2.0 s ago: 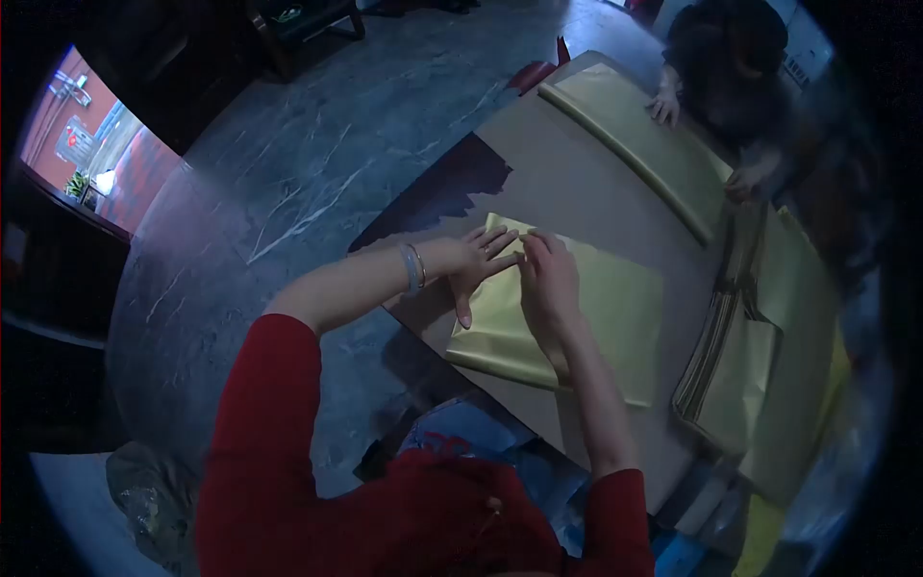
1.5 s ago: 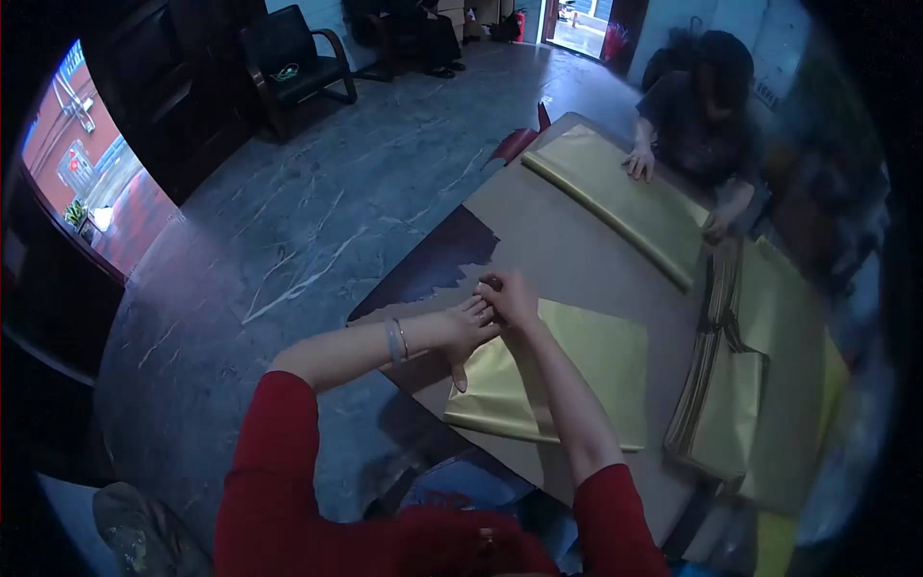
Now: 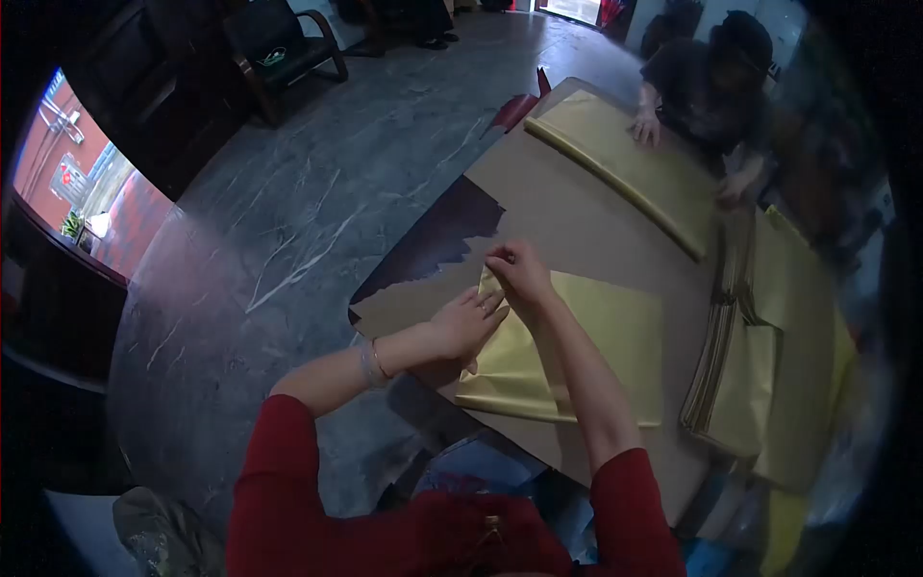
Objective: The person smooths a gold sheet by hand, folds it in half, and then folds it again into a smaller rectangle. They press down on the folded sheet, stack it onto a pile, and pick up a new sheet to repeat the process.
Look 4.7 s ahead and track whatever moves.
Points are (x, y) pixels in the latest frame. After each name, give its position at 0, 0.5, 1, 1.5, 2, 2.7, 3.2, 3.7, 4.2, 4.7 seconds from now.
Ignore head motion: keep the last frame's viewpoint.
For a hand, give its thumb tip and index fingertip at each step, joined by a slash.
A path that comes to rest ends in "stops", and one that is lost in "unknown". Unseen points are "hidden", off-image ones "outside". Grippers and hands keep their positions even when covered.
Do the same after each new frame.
gold paper sheet: (565, 348) (564, 352) (561, 351) (559, 351) (558, 343) (568, 346) (575, 351) (578, 352) stops
right hand: (490, 260)/(489, 256) (495, 260)/(495, 257) (496, 257)/(494, 254) (494, 255)/(492, 249) (491, 262)/(500, 251) (499, 245)/(501, 243) (505, 281)/(502, 275) (520, 308)/(526, 281) (588, 332)/(606, 307) (588, 336)/(608, 310)

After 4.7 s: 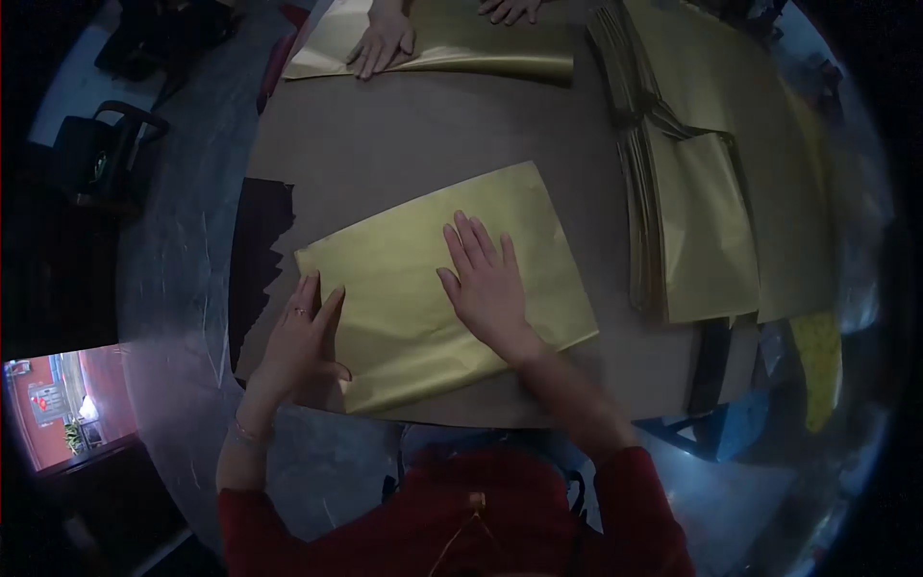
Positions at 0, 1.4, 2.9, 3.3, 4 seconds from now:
gold paper sheet: (447, 286) (438, 287) (430, 299) (428, 294) (436, 296)
left hand: (344, 380)/(338, 290) (347, 377)/(341, 288) (422, 326)/(373, 297) (409, 344)/(366, 307) (415, 338)/(372, 304)
right hand: (444, 272)/(451, 227) (499, 234)/(534, 195) (499, 229)/(533, 191) (504, 230)/(534, 192) (514, 239)/(541, 201)

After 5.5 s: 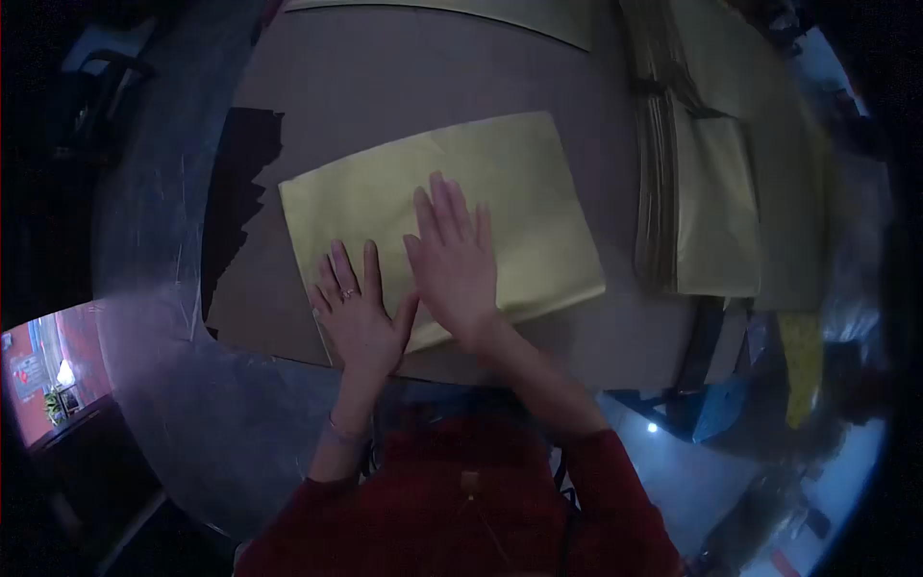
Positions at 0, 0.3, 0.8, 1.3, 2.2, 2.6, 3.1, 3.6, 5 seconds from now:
gold paper sheet: (444, 234) (445, 231) (444, 241) (438, 242) (431, 247) (415, 250) (389, 264) (382, 272) (387, 258)
left hand: (413, 292)/(368, 245) (395, 288)/(366, 245) (388, 285)/(365, 245) (408, 292)/(367, 246) (363, 291)/(355, 254) (364, 292)/(359, 255) (366, 329)/(355, 312) (350, 368)/(332, 365) (350, 357)/(343, 366)
right hand: (408, 239)/(422, 191) (379, 265)/(386, 219) (470, 265)/(478, 220) (572, 238)/(588, 200) (528, 259)/(550, 220) (472, 250)/(471, 203) (329, 246)/(308, 224) (327, 248)/(306, 226) (303, 270)/(297, 211)

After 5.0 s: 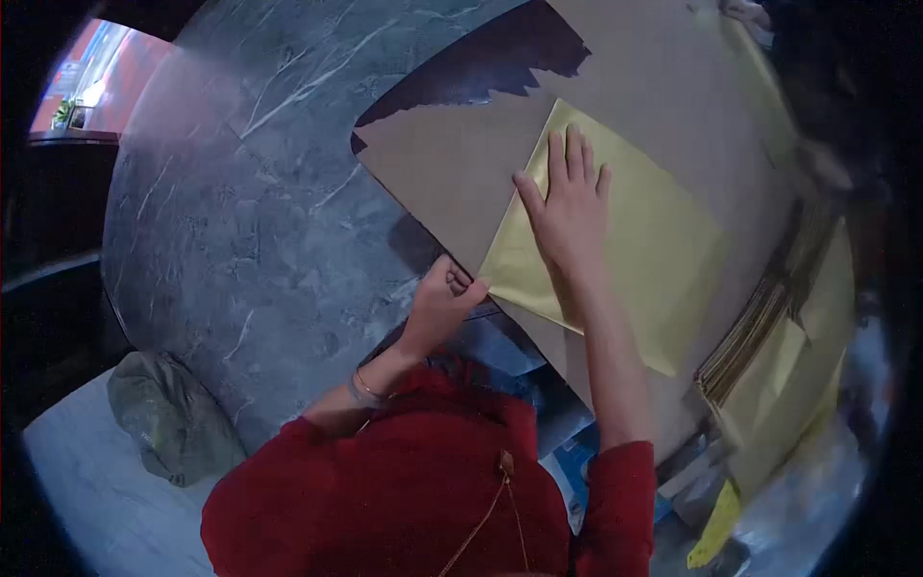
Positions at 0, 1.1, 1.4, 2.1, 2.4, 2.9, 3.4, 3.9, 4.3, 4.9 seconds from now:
gold paper sheet: (606, 238) (624, 257) (624, 260) (614, 248) (638, 269) (623, 306) (632, 336) (638, 337) (652, 309) (631, 307)
left hand: (487, 280)/(467, 282) (483, 279)/(473, 275) (477, 274)/(468, 272) (477, 269)/(461, 278) (474, 272)/(461, 287) (491, 358)/(478, 342) (581, 309)/(609, 285) (568, 305)/(619, 286) (585, 299)/(568, 296) (553, 316)/(539, 307)
right hand: (519, 179)/(558, 134) (495, 217)/(526, 179) (529, 245)/(564, 215) (687, 339)/(709, 321) (588, 358)/(608, 331) (625, 378)/(626, 349) (626, 403)/(638, 369) (637, 403)/(653, 374) (663, 380)/(657, 383) (667, 363)/(657, 375)

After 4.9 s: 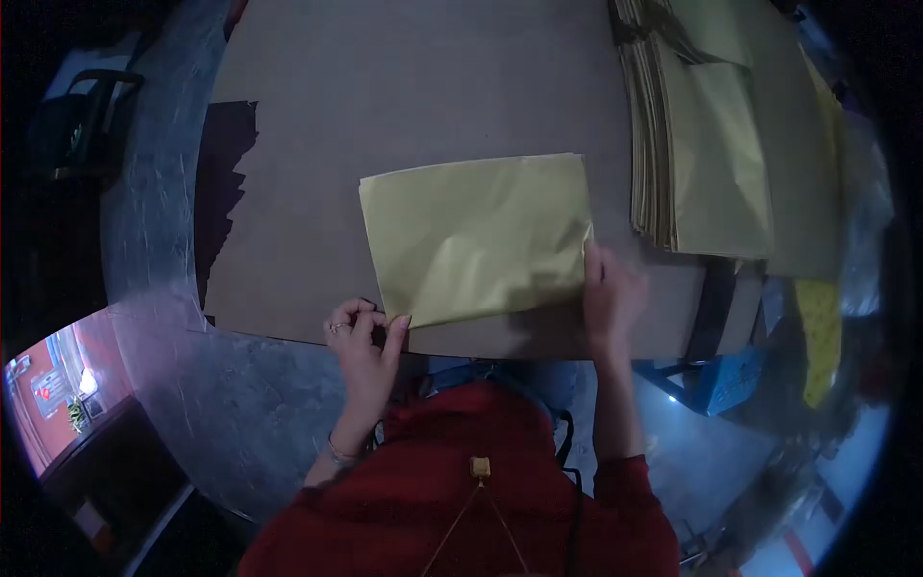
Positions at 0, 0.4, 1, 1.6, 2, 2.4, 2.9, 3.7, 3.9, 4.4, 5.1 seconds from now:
gold paper sheet: (480, 239) (478, 241) (477, 248) (473, 252) (479, 264) (477, 247) (478, 245) (484, 236) (491, 234) (498, 246) (494, 255)
left hand: (402, 321)/(383, 325) (405, 326)/(384, 330) (394, 325)/(384, 330) (396, 338)/(385, 335) (415, 255)/(410, 207) (529, 223)/(560, 183) (530, 221)/(566, 178) (547, 231)/(570, 176) (551, 230)/(571, 173) (549, 245)/(569, 176) (551, 238)/(577, 173)
right hand: (589, 248)/(593, 266) (588, 247)/(594, 264) (581, 253)/(590, 272) (580, 250)/(591, 272) (577, 253)/(590, 274) (581, 254)/(593, 273) (577, 257)/(590, 274) (579, 251)/(589, 261) (581, 248)/(590, 268) (600, 272)/(599, 275) (594, 294)/(613, 284)

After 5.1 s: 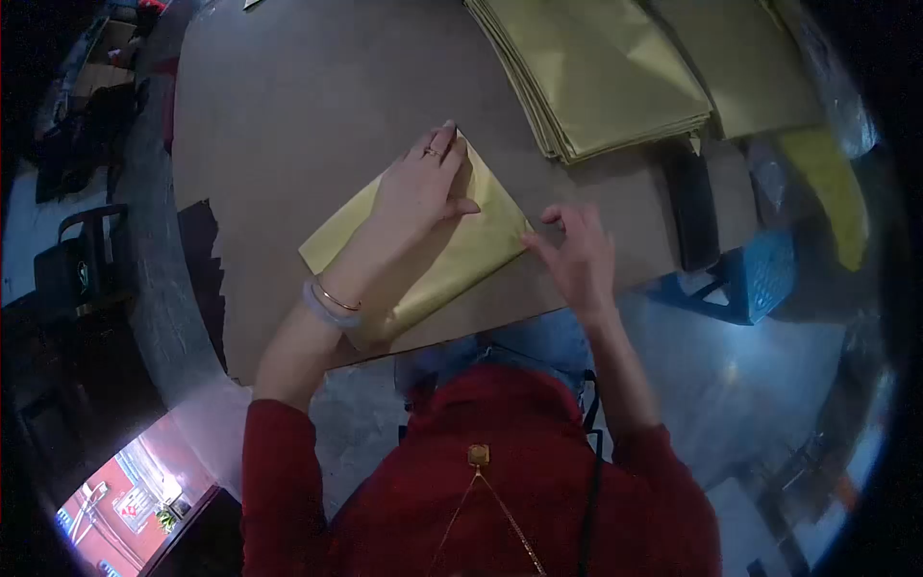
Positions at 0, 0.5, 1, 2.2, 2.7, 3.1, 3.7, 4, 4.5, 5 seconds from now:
gold paper sheet: (418, 242) (401, 241) (406, 245) (391, 248) (396, 248) (395, 248) (398, 247) stops
left hand: (468, 204)/(460, 135) (469, 197)/(450, 142) (467, 195)/(420, 148) (393, 234)/(358, 192) (313, 247)/(301, 246) (309, 243)/(300, 244) (309, 243)/(298, 246) (307, 241)/(299, 245) (309, 240)/(299, 241) (390, 230)/(340, 210)
right hand: (536, 238)/(550, 221) (479, 188)/(463, 147) (465, 192)/(458, 151) unknown

